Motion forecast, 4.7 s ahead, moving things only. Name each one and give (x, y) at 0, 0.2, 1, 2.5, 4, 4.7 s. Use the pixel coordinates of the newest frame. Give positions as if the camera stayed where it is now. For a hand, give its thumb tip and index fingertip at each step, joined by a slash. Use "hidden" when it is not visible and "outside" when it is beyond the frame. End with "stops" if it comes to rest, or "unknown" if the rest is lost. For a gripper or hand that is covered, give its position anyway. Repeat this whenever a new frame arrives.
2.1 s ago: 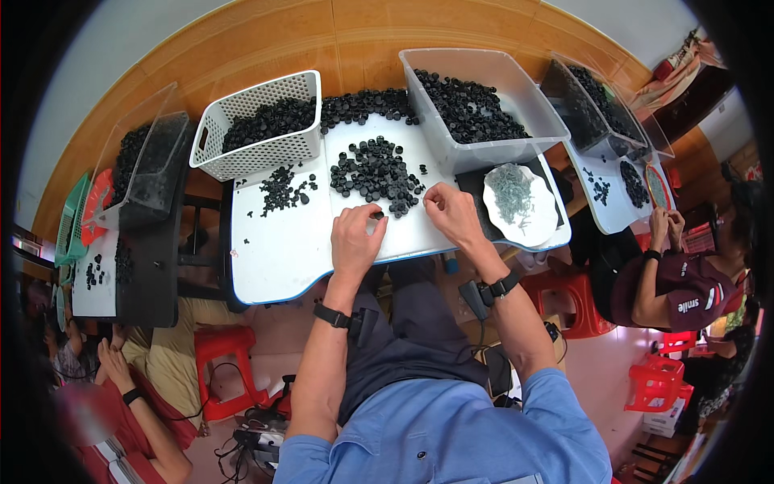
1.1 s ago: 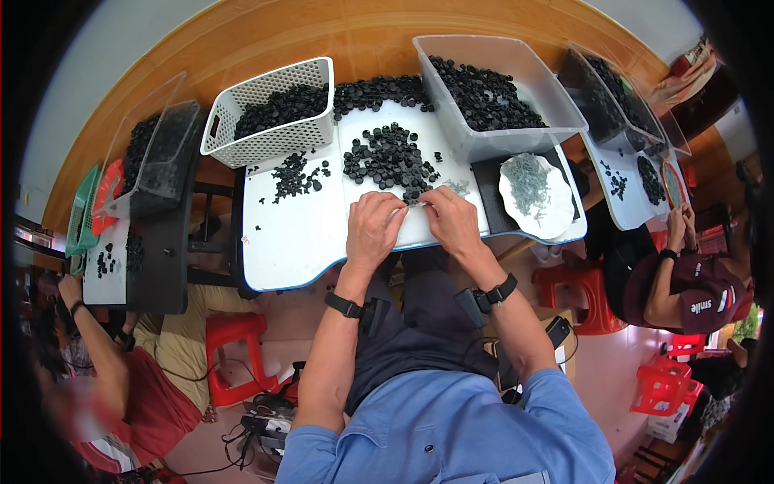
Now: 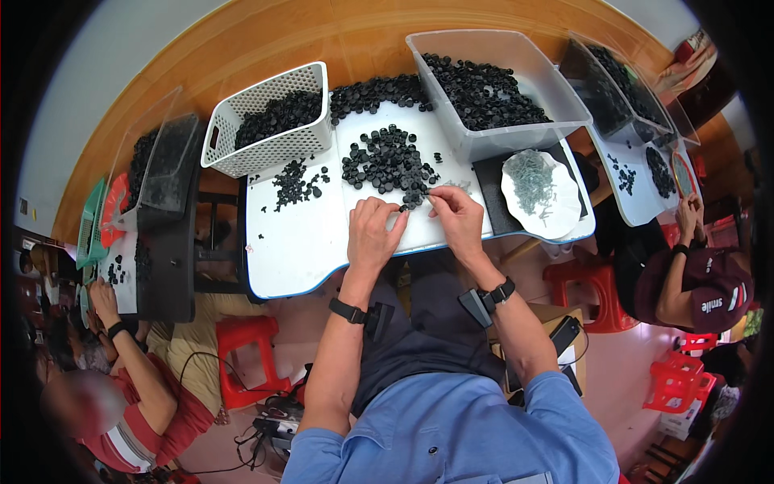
small black plastic wheel: (403, 208) (399, 206) (398, 206) (409, 208) (413, 204) (416, 194)

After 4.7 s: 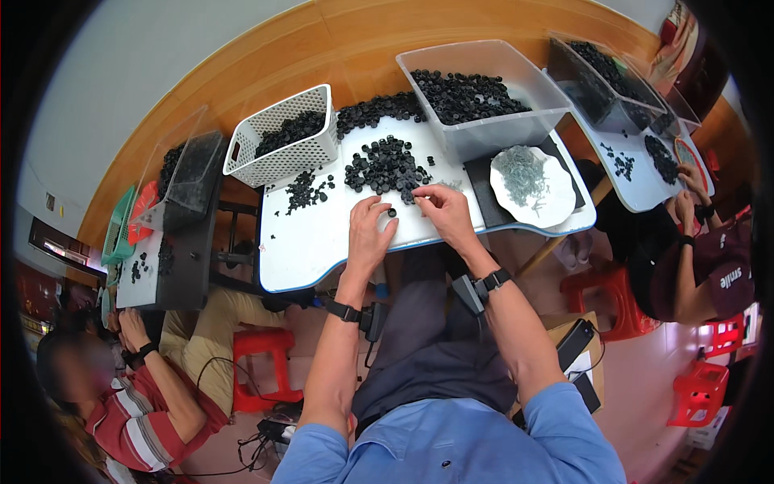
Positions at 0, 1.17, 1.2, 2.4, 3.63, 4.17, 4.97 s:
small black plastic wheel: (414, 197) (409, 210) (409, 210) (408, 212) hidden hidden hidden
left hand: (394, 221)/(387, 205) (407, 216)/(402, 201) (408, 216)/(403, 201) (410, 218)/(406, 206) (404, 206)/(403, 197) (411, 207)/(408, 198) (402, 202)/(401, 196)
right hand: (418, 200)/(414, 194) (415, 210)/(414, 203) (415, 210)/(414, 203) (417, 213)/(413, 208) (458, 235)/(457, 225) (491, 323)/(488, 314) (489, 336)/(485, 330)

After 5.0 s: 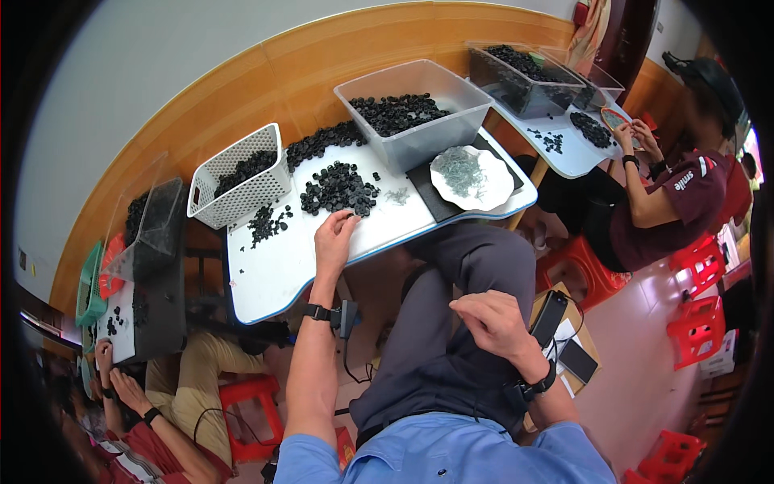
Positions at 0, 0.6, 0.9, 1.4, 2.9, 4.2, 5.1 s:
small black plastic wheel: (353, 214) (353, 219) (354, 224) (346, 230) (362, 220) stops
left hand: (355, 218)/(353, 213) (351, 224)/(350, 219) (357, 227)/(353, 222) (344, 230)/(342, 224) (366, 225)/(359, 217) stops
right hand: (463, 312)/(457, 306) (438, 290)/(434, 284) (392, 222)/(389, 216) (382, 218)/(382, 214) (387, 212)/(386, 208) (372, 220)/(372, 216) (374, 220)/(371, 216)

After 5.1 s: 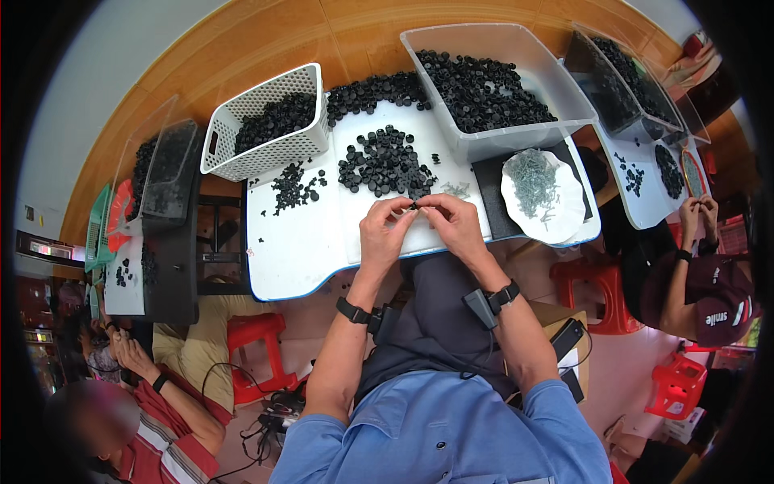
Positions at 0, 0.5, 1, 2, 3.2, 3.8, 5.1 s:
small black plastic wheel: hidden hidden hidden (366, 196) (412, 211) stops
left hand: (411, 212)/(408, 201) (416, 216)/(415, 205) (372, 202)/(369, 189) (370, 204)/(366, 192) (413, 219)/(412, 205) stops

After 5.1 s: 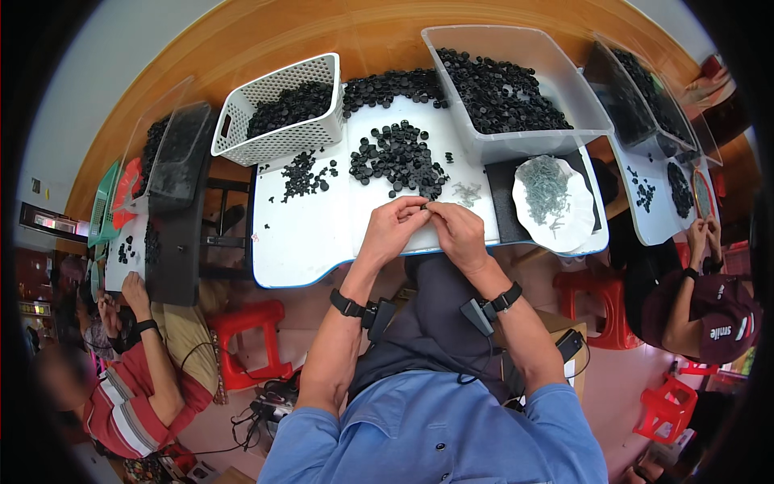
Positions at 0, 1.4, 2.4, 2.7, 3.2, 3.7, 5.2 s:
small black plastic wheel: hidden hidden (398, 189) (399, 197) (409, 202) (407, 199) (407, 206)
left hand: (425, 212)/(425, 201) (390, 191)/(386, 178) (396, 198)/(391, 189) (400, 203)/(396, 193) (406, 208)/(406, 197) (405, 206)/(404, 196) (409, 213)/(405, 198)
right hand: (432, 214)/(431, 205) (435, 214)/(440, 203) (455, 205)/(455, 198) (487, 220)/(487, 213) (462, 201)/(463, 200) (448, 192)/(446, 187) (414, 202)/(414, 197)

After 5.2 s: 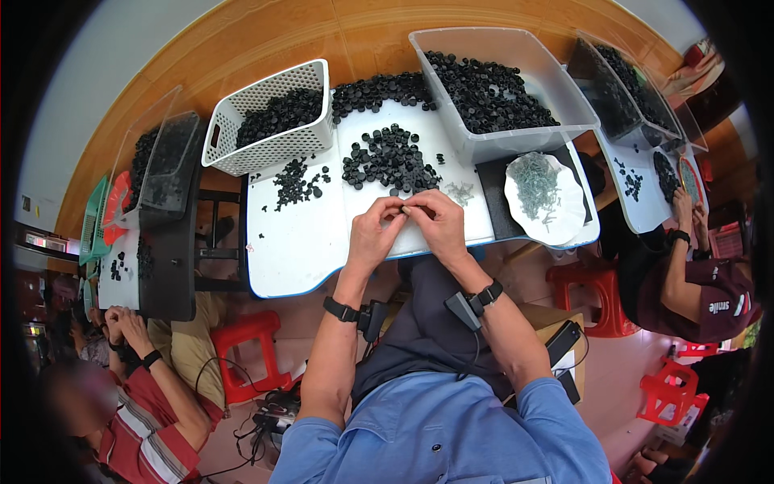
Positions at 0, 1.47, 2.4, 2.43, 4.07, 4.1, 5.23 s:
small black plastic wheel: (402, 209) (403, 208) (414, 197) (415, 196) (401, 208) stops
small black plastic wheel: hidden hidden (392, 195) (391, 196) (396, 207) stops
left hand: (404, 216)/(400, 202) (403, 213)/(399, 204) (390, 199)/(387, 186) (389, 200)/(386, 187) (394, 218)/(392, 203) (394, 218)/(393, 203) (402, 216)/(398, 204)

